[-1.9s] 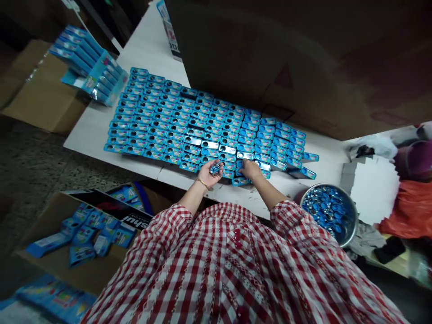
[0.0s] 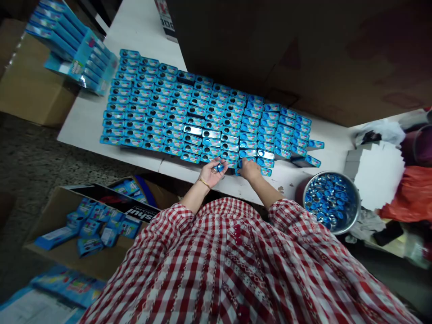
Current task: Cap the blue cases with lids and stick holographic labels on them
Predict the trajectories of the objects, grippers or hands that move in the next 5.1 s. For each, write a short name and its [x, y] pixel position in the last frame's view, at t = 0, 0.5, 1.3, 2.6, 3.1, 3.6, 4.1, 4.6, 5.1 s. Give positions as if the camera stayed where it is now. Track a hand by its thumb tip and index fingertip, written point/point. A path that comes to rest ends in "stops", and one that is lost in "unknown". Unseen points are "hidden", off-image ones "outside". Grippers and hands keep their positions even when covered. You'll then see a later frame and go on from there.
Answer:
handful of blue and silver lids: [219, 167] [217, 169] [204, 167] [205, 163] [206, 163] [203, 164] [205, 161] stops
left hand: [219, 163]/[218, 158] [217, 164]/[217, 159] [203, 164]/[203, 157] [207, 159]/[208, 152] [209, 158]/[209, 154] [207, 158]/[205, 155] [207, 156]/[208, 151] [212, 157]/[213, 151] [210, 154]/[209, 148]
right hand: [239, 171]/[243, 163] [220, 167]/[221, 166] [219, 163]/[220, 155] [221, 152]/[220, 147] [229, 145]/[227, 145] [229, 143]/[225, 141] [224, 144]/[223, 137] [217, 152]/[213, 148] [229, 137]/[230, 135]

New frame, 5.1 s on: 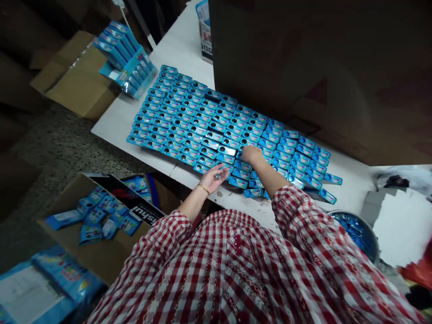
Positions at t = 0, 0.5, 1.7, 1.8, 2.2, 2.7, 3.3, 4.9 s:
handful of blue and silver lids: hidden hidden hidden hidden hidden hidden [347, 227] [234, 169]
left hand: [222, 171]/[223, 164] [220, 165]/[222, 163] [221, 162]/[223, 159] [219, 159]/[223, 157] [217, 152]/[229, 155] [215, 158]/[216, 156] [223, 174]/[225, 174] [237, 157]/[242, 162]

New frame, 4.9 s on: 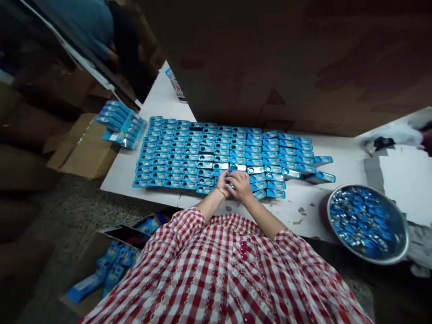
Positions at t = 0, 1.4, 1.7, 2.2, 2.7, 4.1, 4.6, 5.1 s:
handful of blue and silver lids: [231, 180] [208, 166] [210, 163] [212, 158] [212, 156] [214, 156] [212, 152] [211, 153]
small blue lid: hidden hidden hidden hidden hidden [217, 149] [239, 128] hidden
left hand: [230, 169]/[235, 172] [209, 159]/[210, 158] [210, 155]/[212, 155] [213, 152]/[214, 152] [212, 149]/[214, 149] [215, 146]/[216, 146] [211, 145]/[213, 145] [211, 145]/[213, 143]
right hand: [226, 184]/[225, 180] [234, 148]/[236, 142] [231, 147]/[233, 141] [229, 142]/[227, 142] [232, 141]/[236, 136] [215, 147]/[214, 148] [238, 130]/[238, 126] [214, 147]/[212, 146]

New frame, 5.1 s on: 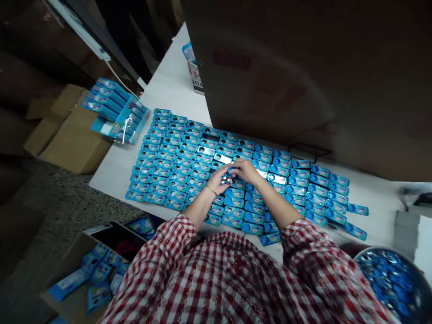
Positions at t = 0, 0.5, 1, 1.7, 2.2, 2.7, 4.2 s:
handful of blue and silver lids: [227, 178] [216, 178] [215, 174] [212, 180] [214, 176] [213, 176] [221, 190]
left hand: [230, 168]/[231, 164] [215, 168]/[217, 168] [215, 166]/[217, 164] [211, 170]/[214, 168] [214, 170]/[215, 169] [211, 169]/[212, 169] [224, 187]/[225, 181]
right hand: [232, 170]/[229, 168] [245, 142]/[246, 137] [221, 167]/[218, 164] [240, 151]/[243, 143] [214, 183]/[209, 181] [240, 157]/[240, 151] [224, 186]/[219, 185]

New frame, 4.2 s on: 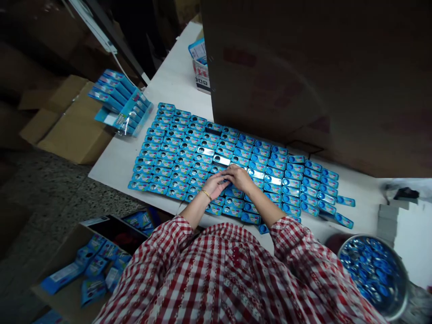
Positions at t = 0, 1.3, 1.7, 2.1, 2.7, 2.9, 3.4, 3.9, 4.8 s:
handful of blue and silver lids: [223, 180] [215, 178] [211, 180] [216, 183] [212, 185] [216, 187] [217, 205] [184, 197] hidden
small blue lid: hidden hidden hidden [226, 175] [231, 167] hidden hidden hidden hidden
left hand: [226, 177]/[226, 172] [218, 174]/[217, 171] [217, 173]/[215, 171] [223, 175]/[222, 172] [213, 182]/[215, 176] [216, 184]/[217, 176] [219, 200]/[222, 193] [182, 193]/[186, 187] [177, 192]/[181, 189]
right hand: [225, 176]/[220, 175] [240, 168]/[237, 167] [233, 166]/[235, 157] [223, 174]/[224, 176] [232, 173]/[233, 166] [219, 183]/[217, 181] [218, 206]/[219, 203] [213, 185]/[213, 181] [210, 194]/[209, 190]

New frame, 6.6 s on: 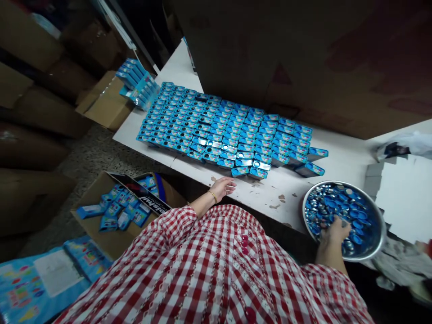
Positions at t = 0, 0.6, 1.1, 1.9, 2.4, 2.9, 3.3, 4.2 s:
handful of blue and silver lids: [339, 224] [227, 176] [189, 150] [171, 144] [182, 149] [180, 148] [179, 149] [170, 147]
small blue lid: hidden hidden hidden hidden [183, 142] [209, 155] [207, 152] [195, 147]
left hand: [233, 180]/[234, 180] [229, 162]/[238, 164] [191, 143]/[192, 144] [173, 135]/[175, 137] [186, 139]/[187, 141] [184, 138]/[185, 141] [183, 138]/[184, 142] [172, 137]/[174, 142]
right hand: [336, 214]/[342, 212] [226, 178]/[223, 170] [187, 144]/[187, 141] [211, 150]/[215, 148] [184, 141]/[185, 139] [208, 155]/[210, 155] [202, 150]/[207, 149] [193, 154]/[198, 149]

